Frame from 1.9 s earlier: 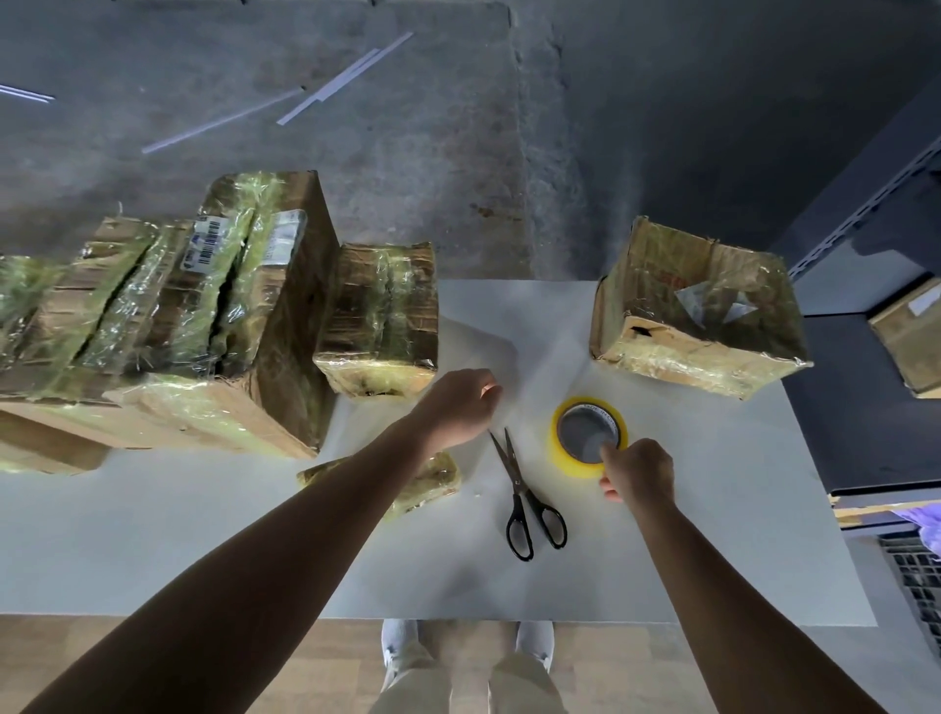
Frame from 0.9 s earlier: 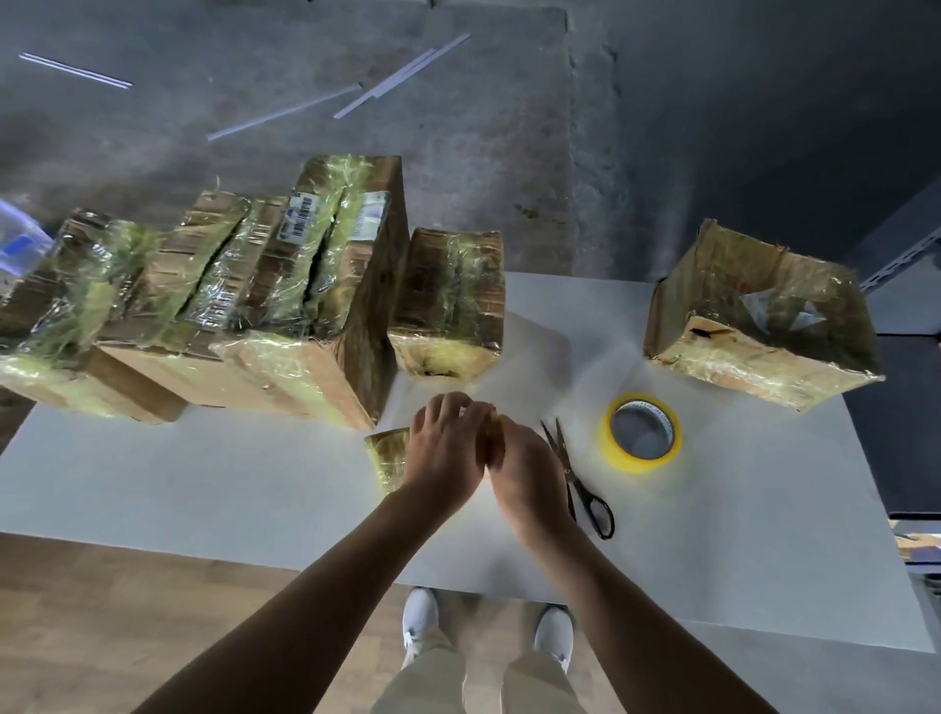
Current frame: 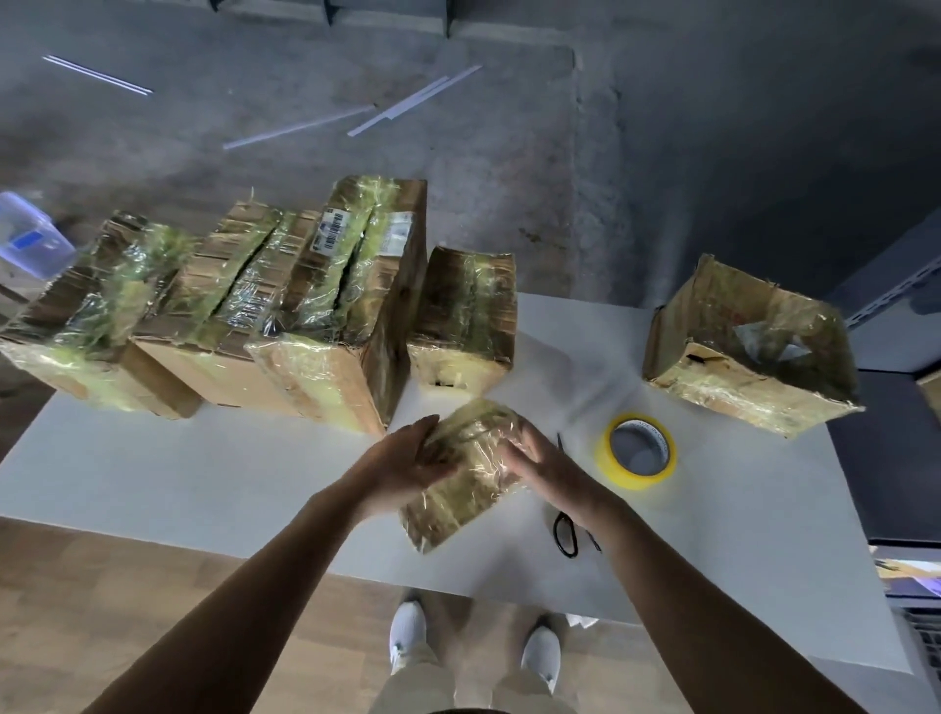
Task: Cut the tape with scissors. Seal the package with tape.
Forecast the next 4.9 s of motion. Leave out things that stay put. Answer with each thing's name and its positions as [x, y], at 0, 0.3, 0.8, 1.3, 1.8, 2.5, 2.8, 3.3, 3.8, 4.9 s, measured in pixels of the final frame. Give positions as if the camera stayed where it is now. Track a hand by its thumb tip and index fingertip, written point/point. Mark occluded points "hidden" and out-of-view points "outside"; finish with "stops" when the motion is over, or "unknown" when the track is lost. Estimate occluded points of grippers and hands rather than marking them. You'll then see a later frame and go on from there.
small tape-wrapped cardboard box: [463, 474] [507, 418] [661, 333] [791, 314] [788, 313] stops
creased taped cardboard box: [465, 319] [465, 319] [465, 319] [465, 319] [465, 319] [480, 303] [488, 323] [485, 420] [479, 451] [465, 450]
left hand: [463, 467]/[450, 429] [474, 391]/[446, 344] [626, 328]/[592, 328] [743, 290]/[750, 296] [741, 334]/[760, 284] [514, 321]/[519, 299] [493, 347]/[490, 319] [486, 416]/[493, 412] [479, 448]/[480, 436] [570, 422]/[572, 411]
right hand: [495, 442]/[493, 413] [564, 388]/[553, 414] [734, 335]/[728, 341] [851, 330]/[858, 320] [804, 344]/[832, 309] [546, 329]/[547, 303] [511, 323]/[532, 316] [516, 417]/[524, 388] [505, 416]/[506, 382] [588, 425]/[587, 410]

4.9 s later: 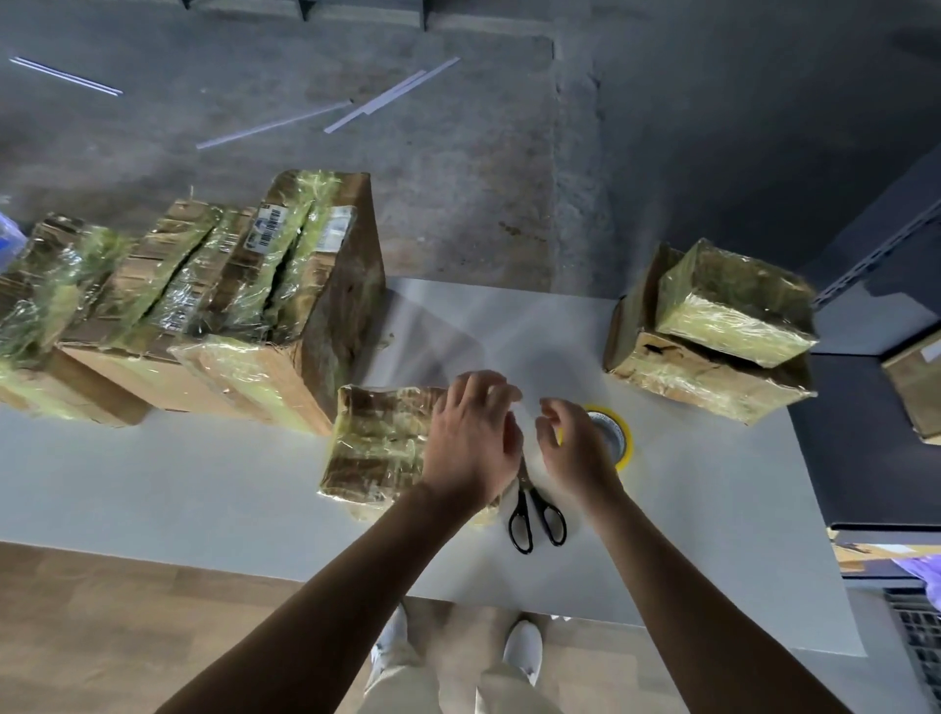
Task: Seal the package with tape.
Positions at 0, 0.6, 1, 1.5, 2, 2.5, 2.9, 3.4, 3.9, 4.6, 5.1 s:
creased taped cardboard box: [404, 449] [419, 464] stops
yellow tape roll: [601, 437] [596, 435] [580, 369] [526, 334] [483, 349] [468, 362] [468, 371] [459, 393] [448, 433] [419, 432] [408, 442]
left hand: [508, 418]/[513, 406] [557, 414]/[566, 401] [565, 412]/[561, 421] [500, 350]/[507, 358] [449, 369]/[461, 364] [411, 380]/[423, 376] [416, 386]/[415, 389] [391, 402]/[389, 408] [355, 410]/[353, 425] [293, 420]/[301, 426] [289, 430]/[291, 443]
right hand: [538, 419]/[540, 404] [576, 458]/[579, 447] [545, 404]/[563, 399] [534, 356]/[536, 330] [507, 349]/[515, 342] [497, 365]/[508, 338] [488, 372]/[507, 344] [480, 390]/[493, 363] [455, 434]/[409, 384] [429, 434]/[383, 395] [385, 422]/[353, 397]

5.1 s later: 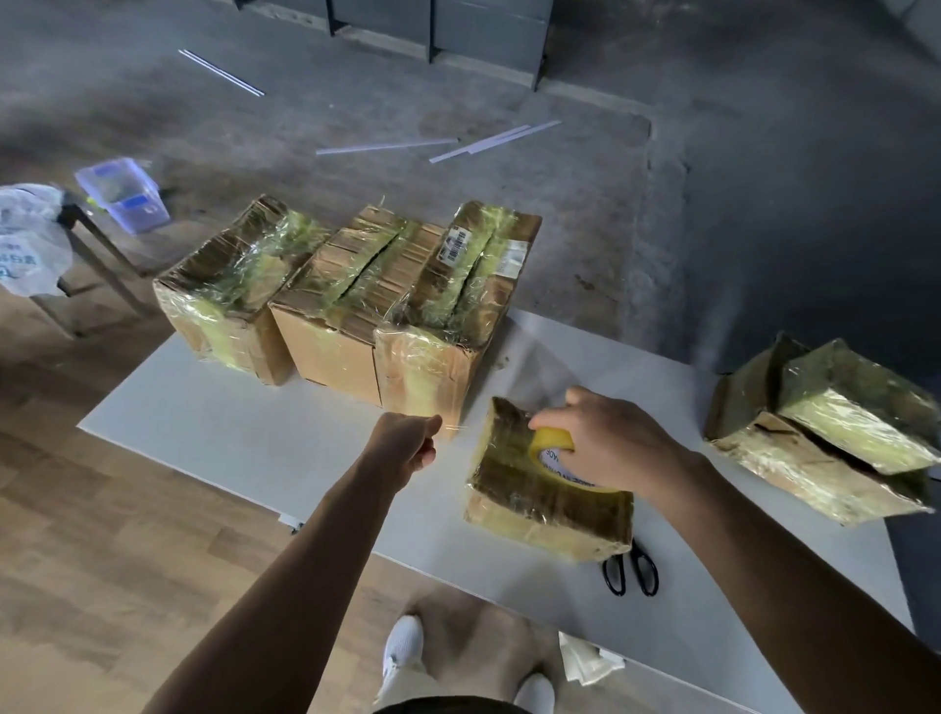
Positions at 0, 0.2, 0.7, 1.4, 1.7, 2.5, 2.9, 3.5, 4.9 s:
yellow tape roll: [566, 458] [558, 456] [550, 452] [565, 438] [579, 445] [612, 456] [642, 476] [656, 467] [668, 528]
left hand: [440, 422]/[437, 434] [441, 431]/[437, 441] [480, 469]/[472, 474] [505, 421]/[481, 423] [514, 428]/[481, 424] [541, 438]/[481, 422] [533, 448]/[519, 418] [579, 462]/[547, 444] [650, 472]/[606, 452]
right hand: [553, 435]/[523, 407] [548, 437]/[518, 408] [534, 444]/[516, 408] [572, 460]/[572, 406] [595, 455]/[564, 407] [625, 469]/[604, 414] [644, 441]/[589, 421] [678, 482]/[637, 426] [675, 530]/[637, 486]

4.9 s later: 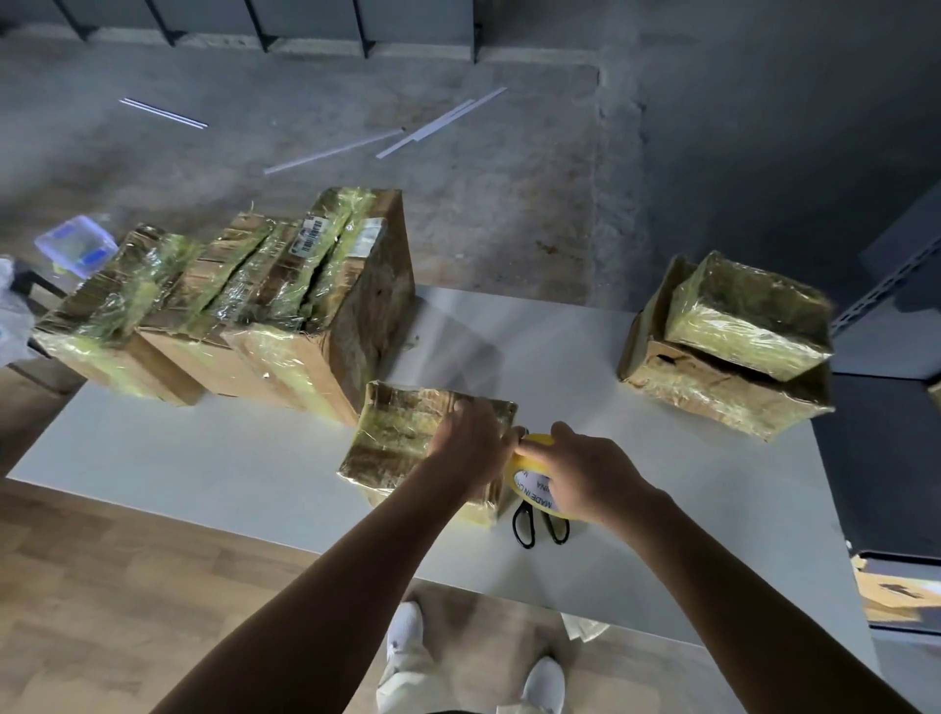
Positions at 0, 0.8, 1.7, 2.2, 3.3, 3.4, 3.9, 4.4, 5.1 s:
creased taped cardboard box: [428, 449] [459, 441] [436, 420] [404, 433] [402, 431] [403, 430] [406, 429] [398, 425] [384, 441]
yellow tape roll: [541, 474] [538, 440] [446, 397] [470, 415] [503, 442] [503, 441] [510, 446] [507, 424] [466, 404]
left hand: [518, 422]/[483, 410] [479, 388]/[479, 392] [392, 400]/[379, 403] [362, 399]/[354, 406] [441, 407]/[425, 391] [462, 413]/[430, 393] [485, 464]/[450, 409] [474, 444]/[444, 426] [414, 441]/[403, 389]
right hand: [549, 475]/[508, 439] [554, 464]/[513, 412] [454, 410]/[418, 367] [463, 439]/[429, 386] [501, 446]/[466, 411] [501, 444]/[466, 411] [503, 463]/[495, 418] [512, 431]/[494, 390] [477, 409]/[454, 359]

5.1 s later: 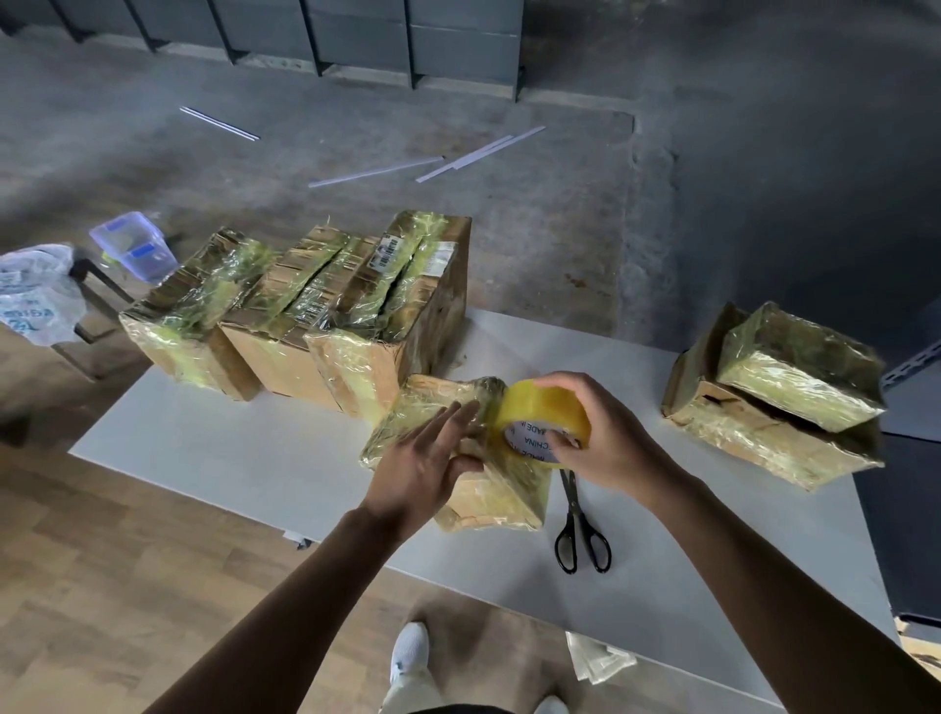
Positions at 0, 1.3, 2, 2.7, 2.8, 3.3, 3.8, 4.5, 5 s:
creased taped cardboard box: [460, 452] [490, 493] [471, 491] [470, 493] [469, 495] [467, 494] [467, 474] [466, 472] [412, 522]
yellow tape roll: [541, 424] [559, 468] [558, 508] [567, 517] [567, 522] [574, 519] [577, 464] [566, 476] [534, 518]
left hand: [491, 454]/[480, 404] [459, 504]/[489, 453] [418, 506]/[432, 448] [456, 524]/[462, 494] [464, 518]/[475, 489] [486, 531]/[495, 491] [469, 491]/[481, 430] [445, 491]/[488, 444] [441, 465]/[484, 446]
right hand: [548, 430]/[535, 380] [554, 467]/[521, 411] [543, 489]/[516, 462] [547, 506]/[518, 474] [547, 508]/[517, 478] [572, 524]/[545, 468] [589, 458]/[558, 416] [583, 480]/[551, 431] [547, 489]/[519, 462]

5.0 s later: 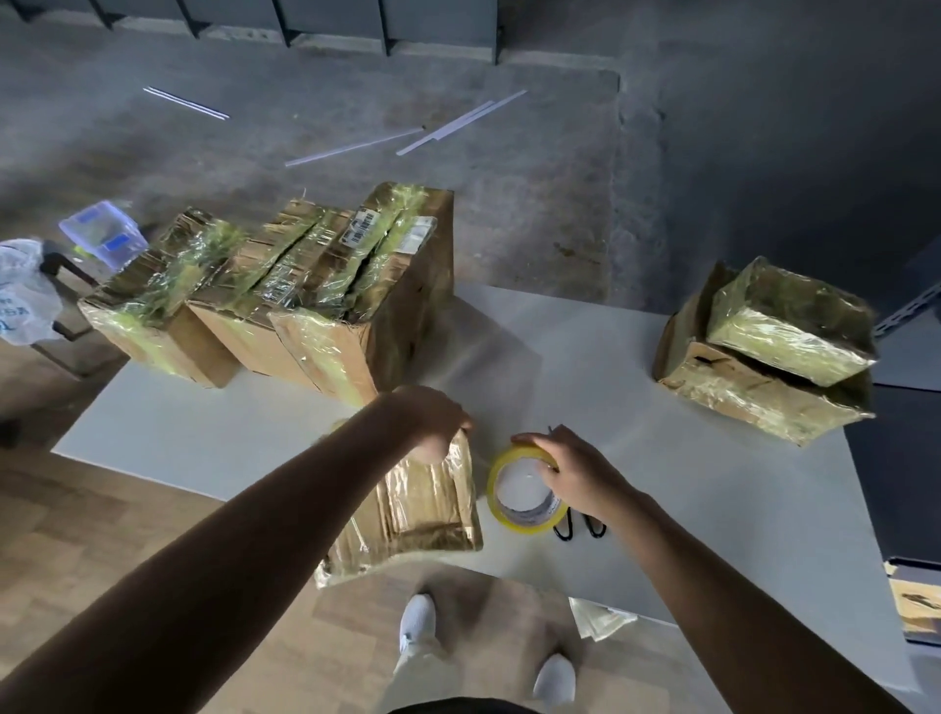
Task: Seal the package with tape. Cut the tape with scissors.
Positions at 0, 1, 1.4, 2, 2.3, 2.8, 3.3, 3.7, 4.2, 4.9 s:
creased taped cardboard box: [404, 501] [418, 453] [403, 456] [413, 461] [418, 466] [478, 418] [508, 430] stops
yellow tape roll: [526, 489] [523, 472] [518, 475] [518, 475] [518, 475] [592, 437] [607, 452] [608, 450] [601, 428] [624, 414]
black-handled scissors: [576, 515] [576, 515] [571, 474] [577, 447] [546, 445] [649, 420] [669, 438] [691, 446] [669, 499] [624, 491]
left hand: [429, 442]/[473, 420] [473, 414]/[499, 408] [482, 434]/[493, 430] [459, 455]/[477, 411] [466, 459]/[477, 421] [502, 461]/[522, 426] [617, 447]/[593, 393] [608, 456]/[600, 419] [611, 432]/[597, 391] [629, 417]/[607, 378]
right hand: [539, 459]/[510, 434] [543, 460]/[548, 444] [563, 499]/[580, 488] [565, 460]/[571, 476] [542, 475]/[557, 468] [621, 435]/[635, 435] [624, 457]/[642, 448] [635, 462]/[663, 462] [648, 532]/[648, 540] [591, 501]/[589, 523]

